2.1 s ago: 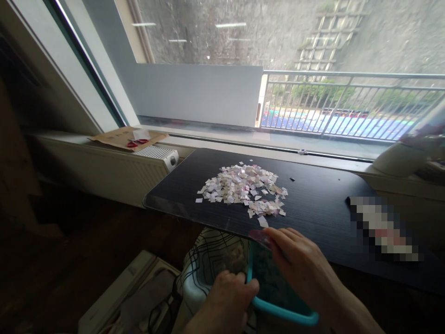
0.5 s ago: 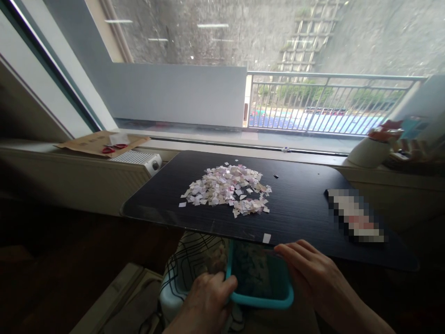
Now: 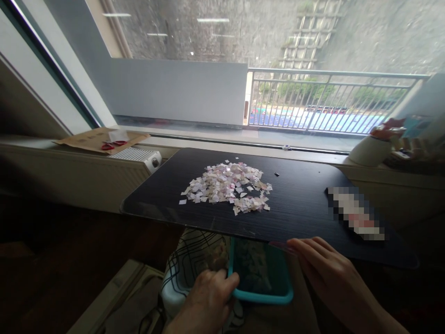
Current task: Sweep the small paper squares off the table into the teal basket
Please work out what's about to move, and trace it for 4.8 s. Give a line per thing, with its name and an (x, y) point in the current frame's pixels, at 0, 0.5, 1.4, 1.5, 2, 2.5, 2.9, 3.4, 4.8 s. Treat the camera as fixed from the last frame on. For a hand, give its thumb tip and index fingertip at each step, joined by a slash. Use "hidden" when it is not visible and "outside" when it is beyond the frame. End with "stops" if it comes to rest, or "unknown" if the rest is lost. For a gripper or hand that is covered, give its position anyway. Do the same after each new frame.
translucent pink plastic scraper: (280, 246) (266, 202) (263, 220) (265, 219) (263, 217) (253, 216) (254, 222) (237, 233) (255, 222)
right hand: (301, 251)/(286, 240) (278, 207)/(269, 201) (277, 220)/(266, 215) (277, 220)/(267, 214) (276, 218)/(266, 212) (265, 216)/(256, 210) (266, 222)/(256, 217) (255, 233)/(244, 229) (264, 221)/(255, 216)

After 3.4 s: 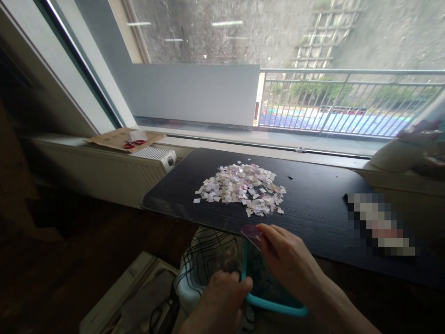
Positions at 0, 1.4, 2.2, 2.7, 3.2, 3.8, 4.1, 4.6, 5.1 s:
translucent pink plastic scraper: (252, 234) (270, 223) (276, 219) (280, 228) (292, 210) (295, 219) (299, 231) (296, 231) (283, 227)
teal plastic basket: (273, 280) (271, 278) (270, 276) stops
left hand: (234, 306)/(246, 295) (234, 304)/(243, 297) (231, 302)/(241, 295) (229, 299)/(240, 292) stops
right hand: (270, 235)/(259, 230) (279, 223)/(269, 218) (290, 221)/(277, 217) (295, 228)/(283, 226) (305, 215)/(294, 211) (307, 220)/(295, 216) (315, 237)/(301, 230) (310, 231)/(297, 227) (301, 232)/(287, 228)

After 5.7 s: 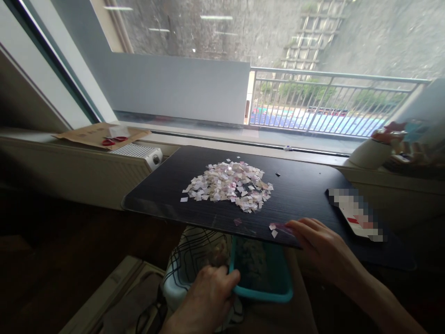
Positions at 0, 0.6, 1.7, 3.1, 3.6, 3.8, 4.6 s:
translucent pink plastic scraper: (284, 230) (244, 226) (257, 219) (257, 212) (259, 215) (265, 218) (271, 219)
right hand: (299, 233)/(285, 228) (258, 228)/(248, 225) (270, 221)/(259, 217) (267, 213)/(257, 208) (272, 215)/(263, 211) (272, 217)/(262, 213) (282, 219)/(272, 216)

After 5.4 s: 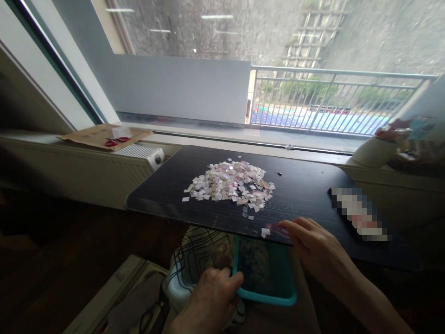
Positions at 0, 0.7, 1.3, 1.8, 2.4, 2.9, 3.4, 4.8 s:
translucent pink plastic scraper: (277, 230) (260, 221) (248, 214) (247, 223) (242, 234) (236, 236) (269, 209) (277, 241)
right hand: (292, 236)/(279, 231) (271, 221)/(261, 218) (259, 214)/(251, 212) (259, 224)/(249, 221) (256, 236)/(245, 233) (252, 236)/(240, 235) (279, 212)/(268, 206) (292, 240)/(277, 238)

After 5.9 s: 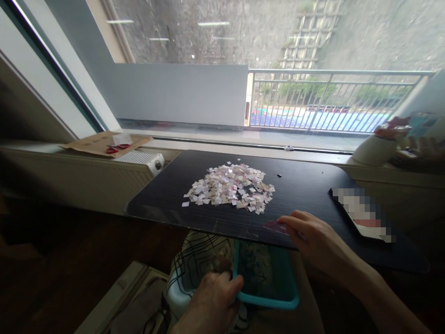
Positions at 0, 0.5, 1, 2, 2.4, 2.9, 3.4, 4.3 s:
translucent pink plastic scraper: (276, 227) (275, 216) (280, 215) (276, 235) (278, 236) (285, 226) (265, 213) (266, 211)
right hand: (290, 223)/(277, 221) (287, 215)/(275, 215) (291, 215)/(278, 212) (289, 234)/(274, 233) (291, 235)/(276, 236) (298, 230)/(286, 225) (271, 216)/(264, 214) (273, 212)/(266, 211)

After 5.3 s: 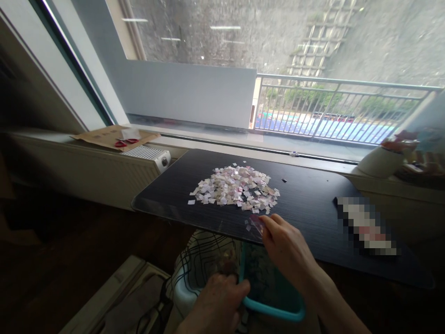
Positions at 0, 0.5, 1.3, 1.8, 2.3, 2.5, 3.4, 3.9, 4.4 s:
translucent pink plastic scraper: (256, 224) (252, 221) (269, 213) (282, 225) (289, 226) (293, 228) (293, 229) (293, 232) (299, 235)
right hand: (268, 225)/(260, 223) (259, 228)/(250, 224) (276, 216)/(266, 211) (291, 223)/(280, 222) (299, 224)/(289, 222) (303, 226)/(293, 224) (304, 222)/(293, 220) (301, 225)/(289, 225) (309, 228)/(298, 225)

